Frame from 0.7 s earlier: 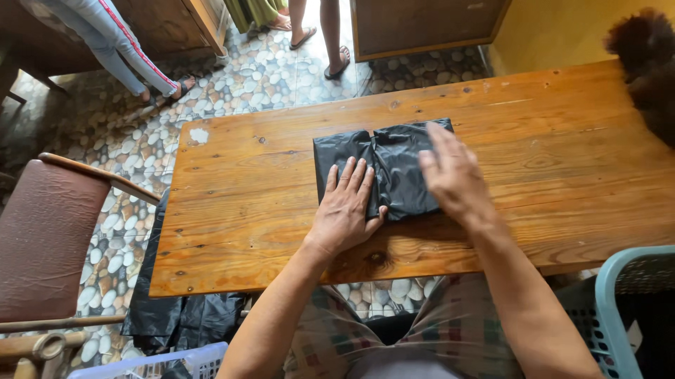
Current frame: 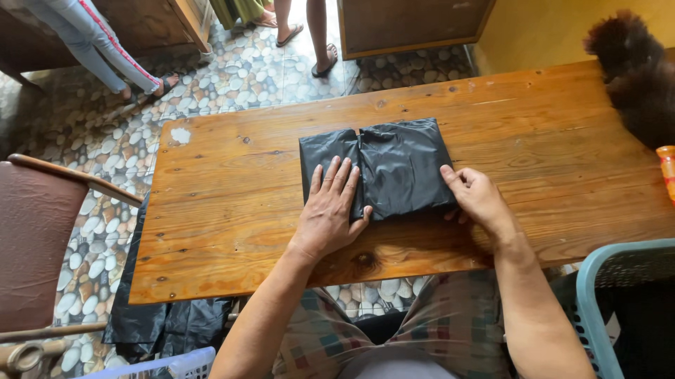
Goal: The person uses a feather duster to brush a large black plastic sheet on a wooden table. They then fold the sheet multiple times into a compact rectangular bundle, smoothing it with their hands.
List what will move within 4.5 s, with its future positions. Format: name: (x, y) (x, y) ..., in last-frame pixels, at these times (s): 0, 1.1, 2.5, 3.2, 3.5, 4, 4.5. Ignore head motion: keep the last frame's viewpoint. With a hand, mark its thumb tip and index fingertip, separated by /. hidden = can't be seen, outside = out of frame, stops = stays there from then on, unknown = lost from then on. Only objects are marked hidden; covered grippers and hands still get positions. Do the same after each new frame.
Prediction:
left hand: (370, 212)/(357, 169) (372, 215)/(355, 171) (354, 191)/(355, 163) (357, 224)/(351, 167) (358, 211)/(351, 163) (360, 203)/(347, 158) (376, 220)/(363, 169)
right hand: (444, 170)/(445, 189) (369, 172)/(366, 150) (369, 174)/(373, 153) (362, 204)/(367, 171) (364, 204)/(368, 168) (366, 204)/(368, 168) (371, 204)/(369, 168)

